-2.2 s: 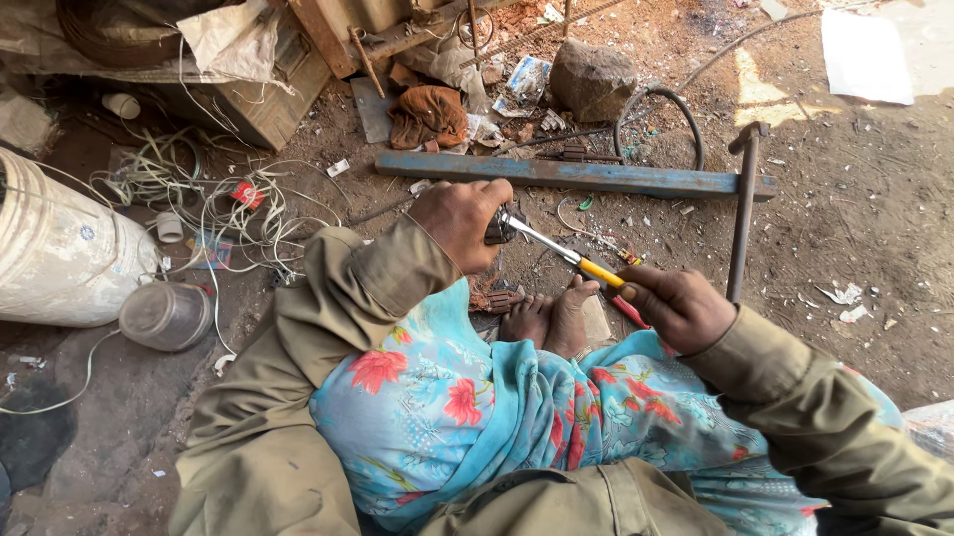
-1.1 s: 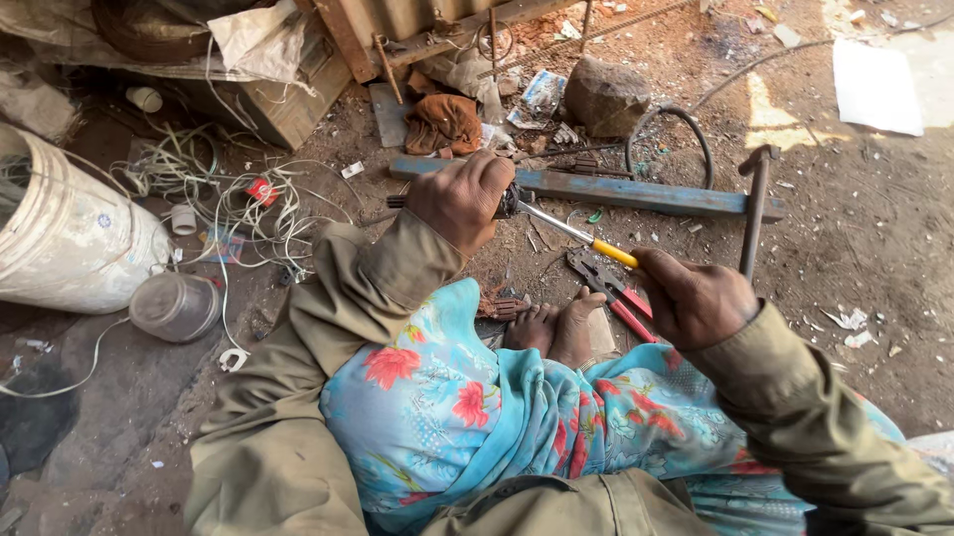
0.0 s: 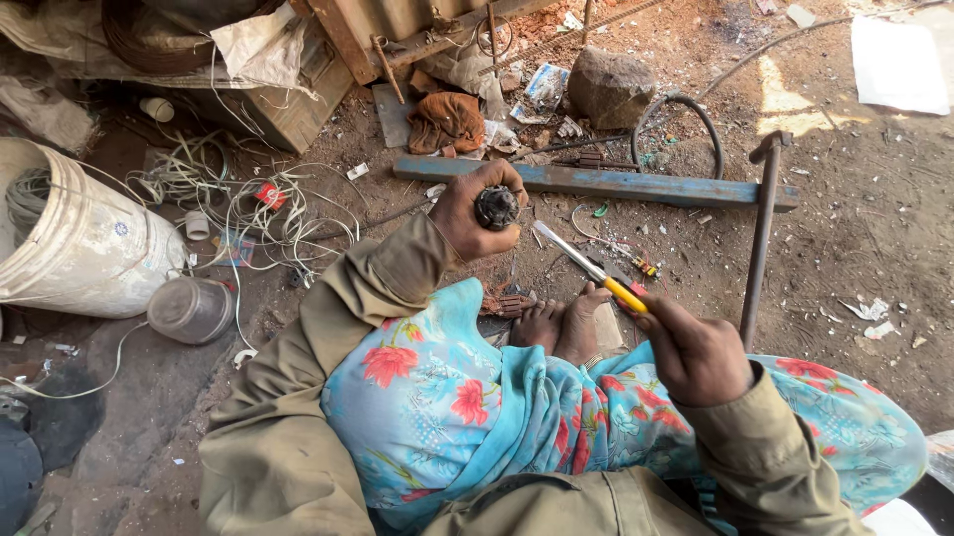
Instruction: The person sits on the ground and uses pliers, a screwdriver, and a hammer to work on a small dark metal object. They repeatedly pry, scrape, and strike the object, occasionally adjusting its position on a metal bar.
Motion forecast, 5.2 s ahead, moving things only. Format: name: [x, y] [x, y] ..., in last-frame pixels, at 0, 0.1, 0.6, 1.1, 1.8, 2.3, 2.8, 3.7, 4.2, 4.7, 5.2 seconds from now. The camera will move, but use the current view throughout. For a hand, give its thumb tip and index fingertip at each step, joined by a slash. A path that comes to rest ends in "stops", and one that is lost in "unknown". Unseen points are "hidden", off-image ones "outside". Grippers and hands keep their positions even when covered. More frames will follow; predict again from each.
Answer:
small dark metal motor rotor: [496, 207] [496, 207] [500, 220] [503, 232] [504, 228] [507, 230] [509, 235] [529, 259] [519, 224] [522, 237] [522, 228]
long yellow-handled screwdriver: [625, 295] [616, 294] [606, 295] [615, 309] [602, 303] [617, 300] [618, 302] [582, 296] [623, 305] [596, 320] [624, 311]
left hand: [515, 229]/[515, 197] [517, 233]/[516, 200] [519, 240]/[523, 210] [515, 242]/[526, 216] [518, 250]/[525, 220] [524, 263]/[530, 226] [518, 275]/[528, 234] [532, 291]/[546, 257] [531, 254]/[529, 216] [531, 258]/[534, 219] [531, 251]/[529, 212]
right hand: [647, 321]/[638, 302] [637, 317]/[631, 300] [626, 318]/[617, 308] [636, 335]/[629, 321] [615, 333]/[618, 318] [636, 330]/[633, 321] [638, 329]/[633, 311] [599, 330]/[590, 314] [636, 328]/[632, 310] [616, 350]/[605, 336] [638, 334]/[637, 320]

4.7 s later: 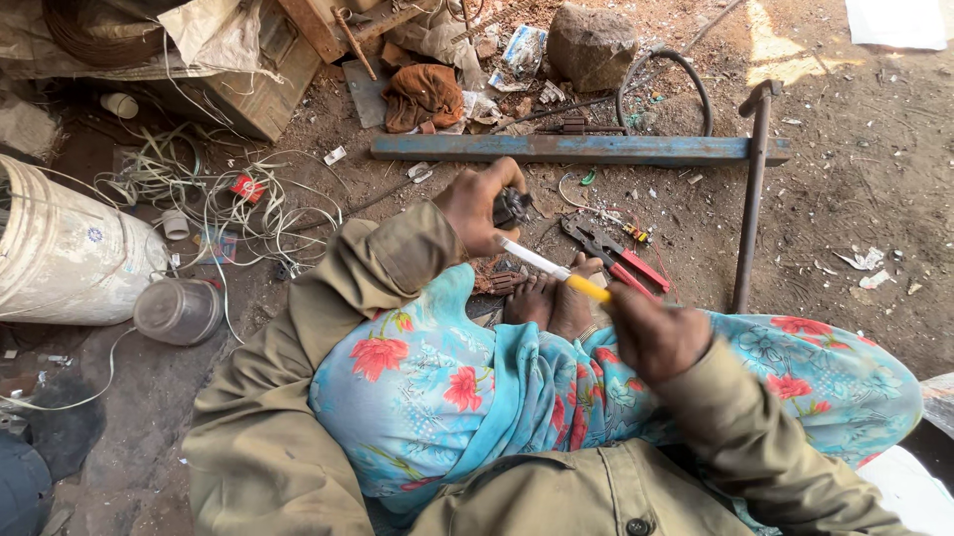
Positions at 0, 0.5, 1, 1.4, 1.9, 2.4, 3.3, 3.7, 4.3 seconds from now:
small dark metal motor rotor: [508, 208] [507, 199] [504, 214] [497, 208] [505, 195] [493, 199] [506, 242] [493, 225] [492, 221]
long yellow-handled screwdriver: [589, 289] [616, 277] [616, 280] [585, 288] [605, 257] [632, 267] [655, 284] [618, 280] [596, 275]
left hand: [519, 230]/[519, 189] [519, 223]/[513, 182] [511, 236]/[514, 198] [507, 226]/[506, 189] [512, 228]/[517, 179] [513, 225]/[508, 186] [500, 247]/[535, 212] [491, 237]/[506, 207] [483, 233]/[495, 192]
right hand: [610, 317]/[599, 304] [632, 300]/[630, 285] [639, 305]/[632, 297] [600, 310]/[591, 320] [618, 281]/[613, 277] [655, 296]/[649, 266] [709, 330]/[667, 277] [656, 327]/[635, 271] [628, 321]/[614, 265]

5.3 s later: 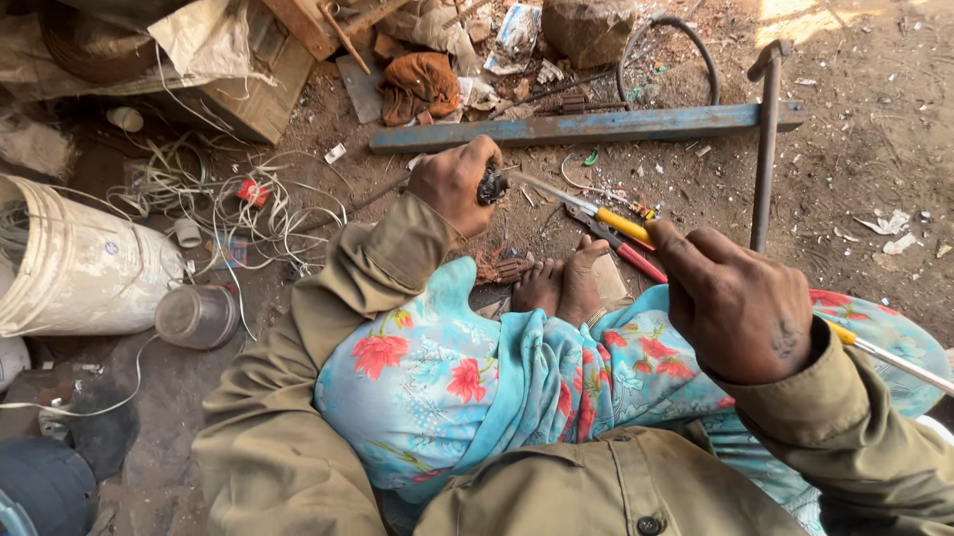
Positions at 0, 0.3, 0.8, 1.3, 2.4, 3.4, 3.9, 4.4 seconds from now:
small dark metal motor rotor: [490, 186] [491, 192] [491, 201] [478, 182] [497, 208] [492, 191] [498, 186] [498, 198]
long yellow-handled screwdriver: [634, 232] [624, 235] [612, 243] [582, 238] [649, 233] [597, 242] [646, 247] [639, 246]
left hand: [491, 179]/[488, 158] [489, 193]/[495, 160] [488, 205]/[495, 167] [482, 185]/[478, 153] [509, 245]/[520, 189] [515, 226]/[518, 177] [518, 210]/[513, 160] [507, 211]/[521, 177]
right hand: [671, 275]/[651, 225] [669, 280]/[638, 227] [653, 282]/[627, 230] [615, 287]/[599, 231] [700, 276]/[660, 221] [612, 269]/[609, 241] [674, 274]/[664, 238] [681, 284]/[651, 234]

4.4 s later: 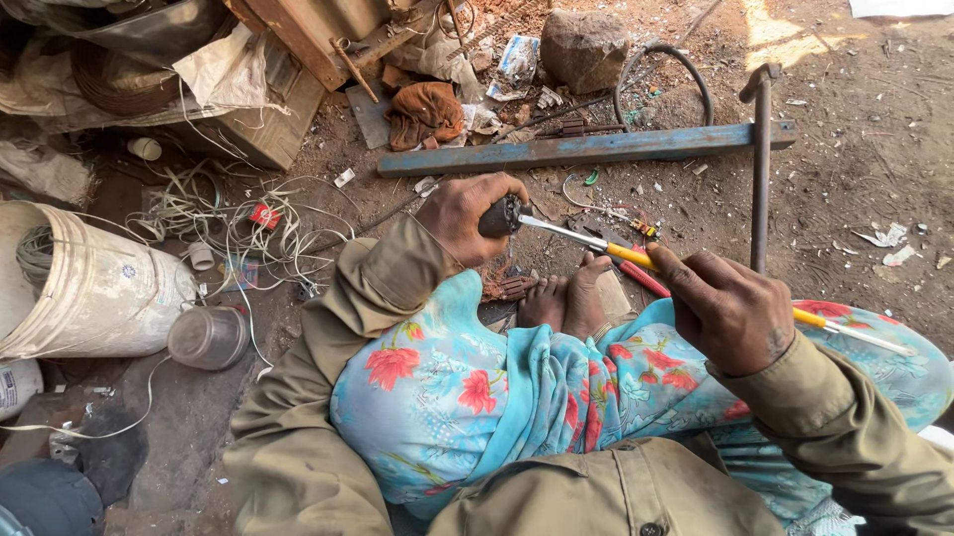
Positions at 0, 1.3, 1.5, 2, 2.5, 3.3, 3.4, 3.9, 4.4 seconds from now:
small dark metal motor rotor: [501, 216] [487, 192] [486, 184] [492, 180] [488, 183] [478, 167] [468, 165] [474, 182] [477, 210]
long yellow-handled screwdriver: [638, 259] [597, 242] [589, 235] [587, 209] [607, 248] [572, 229] [561, 224] [598, 210] [685, 192]
left hand: [510, 228]/[523, 195] [498, 212]/[497, 175] [498, 204]/[496, 170] [508, 202]/[502, 159] [514, 203]/[485, 160] [494, 180]/[468, 140] [485, 176]/[458, 136] [483, 197]/[467, 157] [483, 240]/[483, 192]
right hand: [681, 295]/[649, 248] [616, 274]/[603, 237] [605, 271]/[600, 236] [603, 246]/[599, 212] [623, 277]/[621, 246] [580, 271]/[583, 233] [571, 263]/[572, 228] [611, 253]/[603, 210] [695, 212]/[693, 205]

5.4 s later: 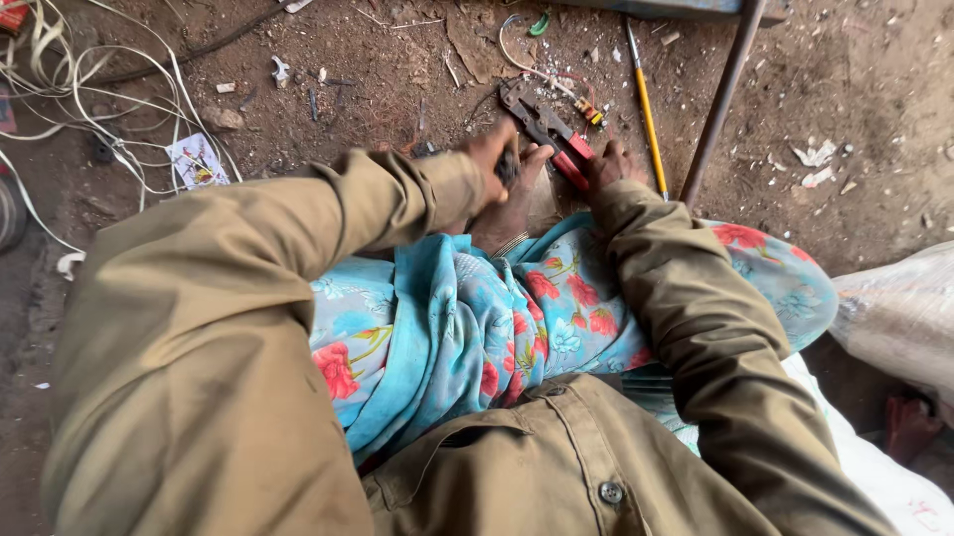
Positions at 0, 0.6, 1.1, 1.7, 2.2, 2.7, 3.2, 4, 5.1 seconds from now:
small dark metal motor rotor: [505, 167] [491, 189] [491, 189] [491, 189] [491, 189] [491, 189] [491, 189] hidden [494, 183]
red-handled cutting pliers: [555, 137] [574, 130] [392, 129] [380, 157] [286, 262] [262, 278] [314, 251] [401, 189] [494, 202]
left hand: [513, 202]/[512, 160] [510, 154]/[532, 98] [627, 62]/[641, 8] [573, 87]/[578, 43] [554, 129]/[560, 55] [530, 134]/[531, 65] [519, 144]/[520, 79] [511, 150]/[510, 89] [492, 179]/[488, 137]
right hand: [585, 185]/[586, 170] [634, 138]/[627, 133] [605, 30]/[614, 35] [693, 29]/[670, 109] [659, 27]/[658, 103] [609, 32]/[622, 101] [593, 39]/[603, 100] [511, 55]/[508, 64] [701, 96]/[716, 114]

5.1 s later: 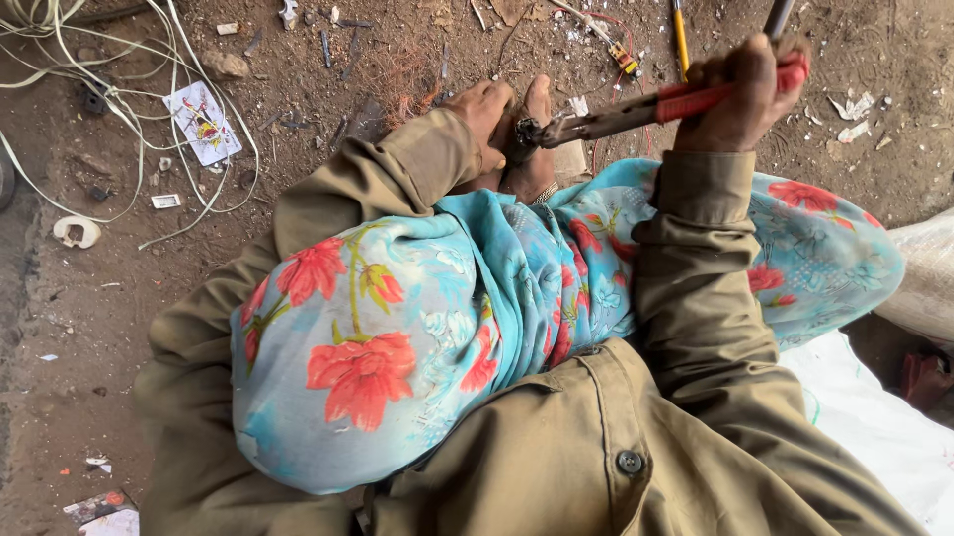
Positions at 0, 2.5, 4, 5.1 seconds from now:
red-handled cutting pliers: [663, 107] [545, 82] [549, 80] [652, 94]
left hand: [521, 132]/[517, 86] [537, 100]/[528, 85] [559, 116]/[555, 79] [493, 109]/[508, 63]

